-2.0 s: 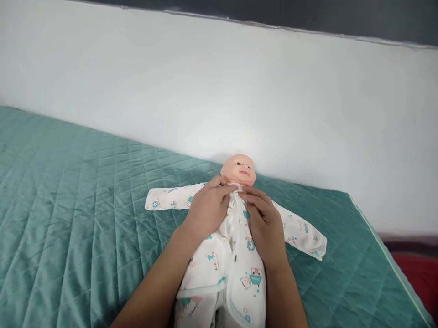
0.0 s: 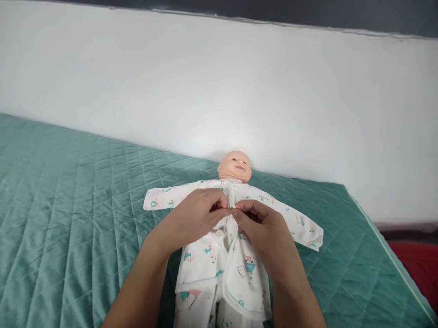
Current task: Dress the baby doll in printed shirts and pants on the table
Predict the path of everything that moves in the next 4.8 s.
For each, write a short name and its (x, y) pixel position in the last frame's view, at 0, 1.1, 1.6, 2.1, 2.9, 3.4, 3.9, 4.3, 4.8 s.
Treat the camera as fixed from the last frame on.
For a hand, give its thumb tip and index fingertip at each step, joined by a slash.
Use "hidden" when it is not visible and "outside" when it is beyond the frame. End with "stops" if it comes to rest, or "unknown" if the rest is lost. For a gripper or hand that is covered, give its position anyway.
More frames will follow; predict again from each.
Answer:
white baby shirt with teal prints: (228, 232) (227, 240) (232, 239) (230, 236) (228, 236) (226, 234) (224, 237) (224, 237) (225, 247)
left hand: (231, 208)/(221, 216) (226, 210)/(224, 217) (227, 207)/(226, 211) (227, 211)/(224, 211) (230, 213)/(227, 213) (232, 212)/(230, 212) (235, 215)/(231, 206) (227, 220)/(228, 213) (224, 251)/(221, 248)
right hand: (231, 207)/(232, 212) (250, 224)/(247, 220) unknown

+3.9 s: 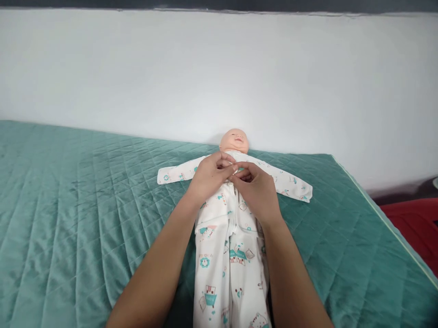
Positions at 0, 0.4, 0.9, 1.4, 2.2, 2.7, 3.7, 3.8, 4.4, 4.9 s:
left hand: (240, 166)/(236, 163) (233, 171)/(234, 168) (234, 190)/(231, 193) (230, 196)/(225, 200) (234, 191)/(232, 192) (237, 194)/(230, 189) (218, 184)/(220, 184) (221, 187)/(225, 185) (215, 184)/(218, 186) (178, 179)/(179, 163)
right hand: (232, 175)/(231, 167) (232, 181)/(236, 171) (235, 194)/(243, 204) (235, 194)/(235, 196) (232, 196)/(235, 191) (226, 201)/(231, 192) (247, 187)/(244, 185) (248, 187)/(245, 186) (250, 188)/(246, 177) (274, 187)/(279, 172)

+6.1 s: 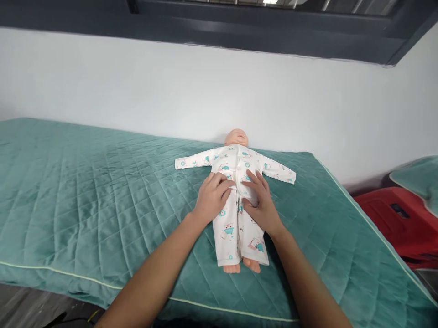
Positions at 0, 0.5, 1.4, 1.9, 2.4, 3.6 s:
left hand: (230, 187)/(234, 185) (235, 197)/(232, 201) (218, 194)/(211, 207) (214, 265)/(222, 258) (204, 271)/(212, 271) (240, 274)/(250, 270)
right hand: (246, 198)/(242, 185) (251, 197)/(246, 192) (248, 242)/(244, 224) (236, 260)/(231, 259) (244, 278)/(237, 276) (278, 281)/(279, 286)

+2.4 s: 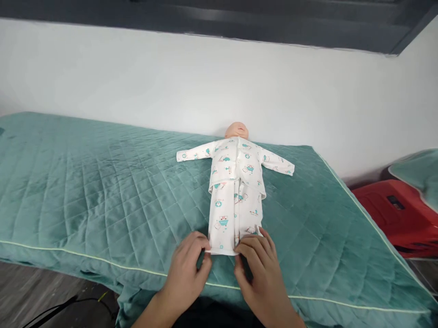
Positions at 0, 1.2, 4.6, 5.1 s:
left hand: (205, 252)/(212, 252) (238, 254)/(247, 250) unknown
right hand: (242, 258)/(235, 255) (273, 259)/(274, 263) (299, 275)/(295, 243) unknown

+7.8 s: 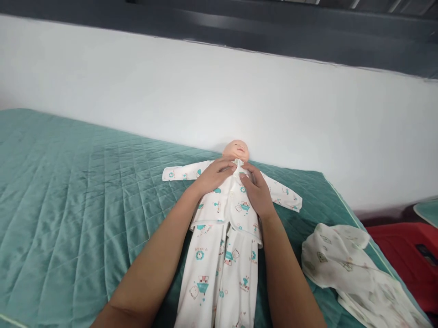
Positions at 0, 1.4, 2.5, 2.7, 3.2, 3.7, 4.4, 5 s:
left hand: (236, 167)/(240, 172) (237, 178)/(234, 177) (231, 196)/(231, 196) (230, 197)/(227, 198) (229, 197)/(228, 196) (228, 195)/(230, 195) (227, 197)/(226, 200) (229, 199)/(229, 199)
right hand: (242, 174)/(242, 167) (238, 189)/(239, 178) (236, 199)/(235, 194) (236, 200)/(234, 195) (236, 200)/(233, 195) (232, 197)/(232, 199) stops

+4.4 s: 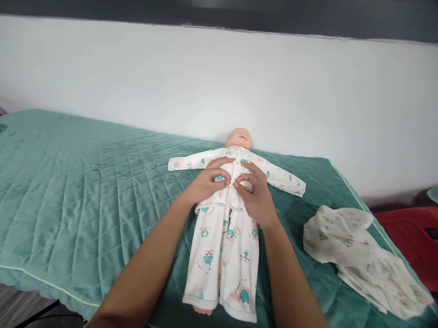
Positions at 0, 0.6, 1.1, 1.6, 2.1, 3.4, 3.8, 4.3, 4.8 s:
left hand: (230, 181)/(230, 185) (232, 183)/(232, 184) (234, 183)/(233, 182) (215, 162)/(212, 160) unknown
right hand: (235, 182)/(236, 184) (236, 183)/(234, 184) (232, 183)/(235, 185) (256, 173)/(259, 170) (278, 182)/(280, 178) (262, 172)/(259, 157) (259, 168)/(259, 161) (263, 170)/(261, 155) (206, 160)/(205, 156)

